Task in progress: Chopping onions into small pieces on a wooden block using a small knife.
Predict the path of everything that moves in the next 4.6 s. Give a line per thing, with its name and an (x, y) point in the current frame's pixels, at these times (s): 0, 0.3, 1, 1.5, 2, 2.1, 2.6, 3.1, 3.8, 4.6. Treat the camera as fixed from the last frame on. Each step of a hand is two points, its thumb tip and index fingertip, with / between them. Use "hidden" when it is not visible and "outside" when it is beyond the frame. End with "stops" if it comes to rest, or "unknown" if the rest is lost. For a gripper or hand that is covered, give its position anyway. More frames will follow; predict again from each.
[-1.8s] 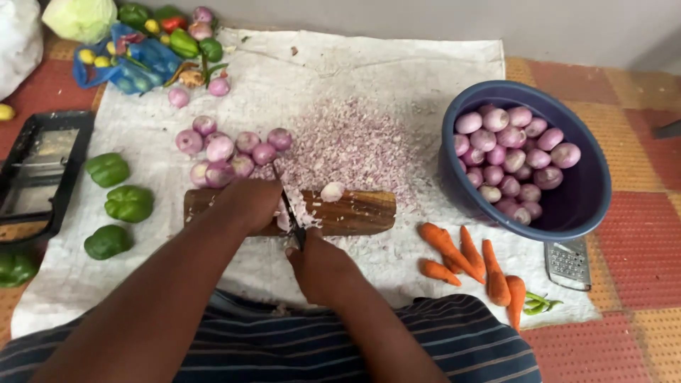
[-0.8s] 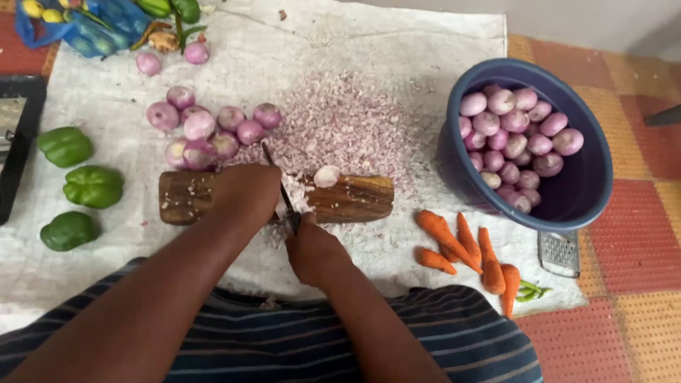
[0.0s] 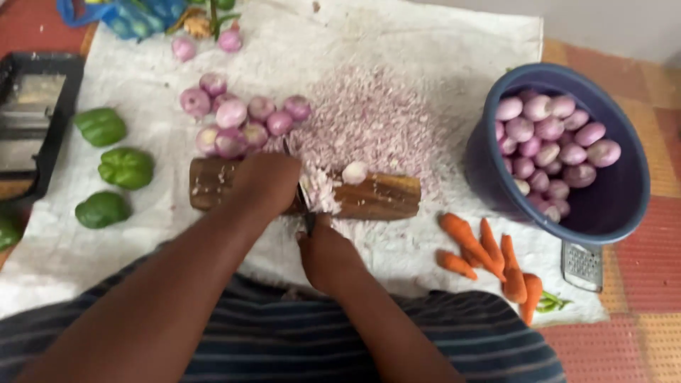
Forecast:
small knife with green handle: (303, 199) (332, 184) (312, 201) (315, 198) (315, 204) (316, 196) (311, 207) (349, 200) (322, 203) (305, 205)
partly sliced pale onion: (303, 189) (298, 197) (305, 199) (304, 203) (298, 203) (306, 197) (305, 198) hidden hidden hidden
small pale onion piece: (354, 172) (354, 172) (354, 172) (354, 172) (354, 172) (354, 172) (354, 172) (354, 172) (287, 198) (296, 198)
left hand: (278, 185)/(279, 185) (300, 192)/(276, 185) (286, 186)/(289, 180) (291, 189)/(293, 185) (286, 191)/(290, 186) (285, 191)/(289, 187) (287, 192)/(289, 192) (291, 195)/(294, 186) (294, 193)/(280, 188) (286, 196)/(285, 188)
right hand: (298, 240)/(317, 229) (323, 233)/(330, 213) (315, 242)/(339, 225) (314, 243)/(336, 235) (322, 247)/(334, 236) (323, 252)/(333, 242) (313, 247)/(330, 240) (338, 235)/(342, 224) (317, 237)/(321, 240) (306, 238)/(320, 233)

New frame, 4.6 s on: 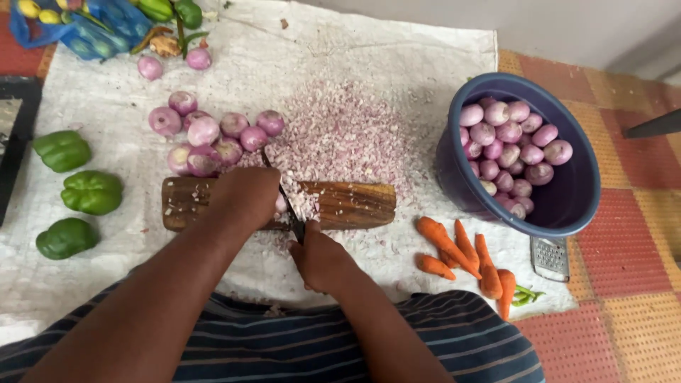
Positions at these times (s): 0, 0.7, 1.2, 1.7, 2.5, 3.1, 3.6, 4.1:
small knife with green handle: (289, 209) (286, 218) (286, 215) (288, 208) (280, 219) (287, 210) (288, 214) (302, 233)
small pale onion piece: (280, 202) (277, 207) (275, 201) (276, 197) (268, 209) (273, 207) (277, 209) hidden
left hand: (270, 201)/(269, 193) (264, 199)/(265, 198) (258, 194)/(260, 193) (259, 191)/(262, 191) (261, 199)/(262, 199) (264, 197)/(267, 194) (266, 204)/(270, 203) (275, 218)/(271, 211)

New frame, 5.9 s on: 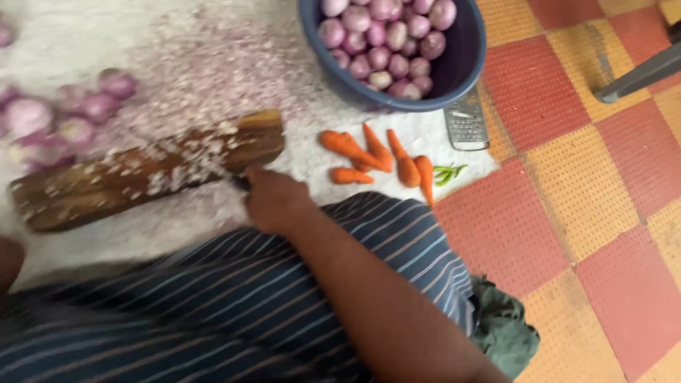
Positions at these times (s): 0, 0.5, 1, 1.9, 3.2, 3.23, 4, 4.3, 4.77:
small knife with green handle: (235, 178) (401, 157) (493, 219) (421, 242) (270, 155) (275, 156) (182, 194) (212, 176) (211, 184)
peeled purple onion: (45, 152) (45, 152) (45, 152) (45, 152) (45, 152) (45, 152) (36, 165) (155, 183) (163, 193)
right hand: (252, 197)/(255, 181) (400, 185)/(421, 179) (408, 204)/(387, 185) (382, 207)/(369, 191) (275, 183)/(289, 166) (274, 178)/(290, 166) (199, 230)/(224, 222) (218, 214)/(221, 217) (230, 224)/(231, 209)

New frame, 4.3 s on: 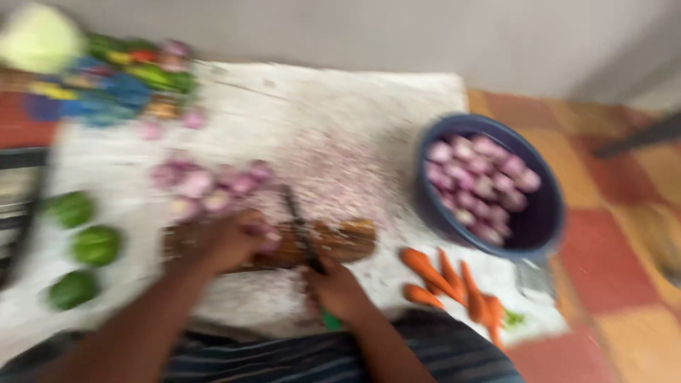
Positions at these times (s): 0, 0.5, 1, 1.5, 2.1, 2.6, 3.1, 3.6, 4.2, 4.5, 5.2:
small knife with green handle: (305, 240) (303, 247) (290, 251) (285, 250) (279, 242) (280, 260) (279, 250) (290, 243) (287, 250) (286, 253) (279, 269)
peeled purple onion: (264, 237) (267, 246) (271, 251) (276, 254) (272, 248) (275, 245) (278, 248) (265, 241) (279, 241) (283, 238) (281, 249)
left hand: (272, 240)/(261, 225) (260, 255)/(270, 234) (274, 256)/(268, 247) (271, 254)/(265, 245) (259, 244)/(255, 242) (259, 240)/(257, 238) (260, 249)/(258, 246) (259, 243)/(260, 237) (259, 237)/(260, 231) (259, 239)/(260, 232) (261, 247)/(259, 242)
right hand: (303, 272)/(302, 276) (312, 283)/(311, 271) (302, 277)/(312, 269) (292, 286)/(304, 274) (288, 282)/(303, 269) (285, 285)/(296, 269) (285, 289)/(293, 275) (305, 278)/(317, 255) (293, 278)/(306, 266) (290, 276)/(302, 265) (287, 282)/(300, 266)

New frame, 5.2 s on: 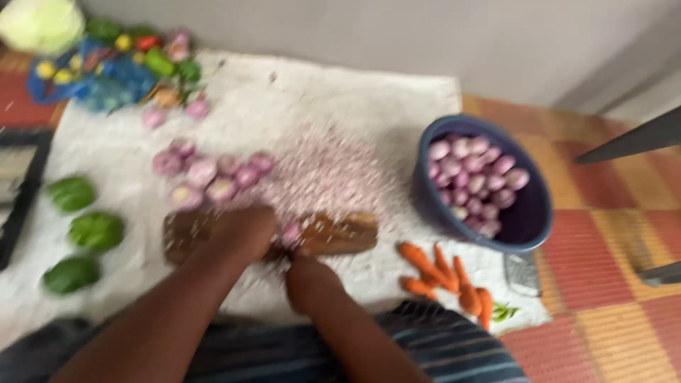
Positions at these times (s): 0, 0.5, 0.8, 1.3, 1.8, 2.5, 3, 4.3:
small knife with green handle: (285, 249) (300, 227) (292, 232) (306, 229) (287, 229) (281, 236) (281, 245) (279, 239)
peeled purple onion: (287, 231) (276, 224) (287, 225) (283, 222) (277, 226) (272, 228) stops
left hand: (269, 227)/(267, 223) (267, 213)/(263, 214) (279, 224)/(276, 214) (272, 221)/(274, 204) (265, 223)/(267, 217) (260, 222)/(257, 218) stops
right hand: (293, 262)/(306, 249) (309, 262)/(322, 246) (290, 268)/(305, 258) (312, 267)/(319, 248) (296, 269)/(310, 250) (292, 271)/(305, 255) (283, 277)/(299, 267) (285, 272)/(300, 253)

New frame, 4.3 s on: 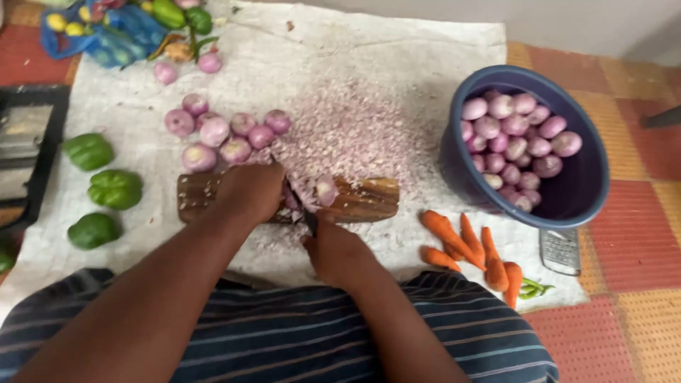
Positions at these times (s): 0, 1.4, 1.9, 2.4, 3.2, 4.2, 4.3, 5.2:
small knife with green handle: (301, 205) (302, 200) (291, 196) (314, 198) (305, 189) (303, 197) (332, 178) (320, 193)
purple onion end slice: (326, 190) (326, 190) (326, 190) (326, 190) (326, 190) (326, 190) (321, 188) (291, 173)
left hand: (276, 188)/(276, 185) (280, 182)/(279, 183) (272, 188)/(276, 187) (278, 180)/(283, 171) (280, 183)/(286, 179) (285, 185)/(289, 182) (302, 184)/(305, 174) (283, 189)/(282, 166)
right hand: (307, 239)/(323, 219) (306, 236)/(321, 227) (307, 237)/(317, 220) (323, 243)/(338, 217) (310, 235)/(327, 217) (319, 236)/(330, 219) (331, 219)/(336, 203) (325, 232)/(332, 226)

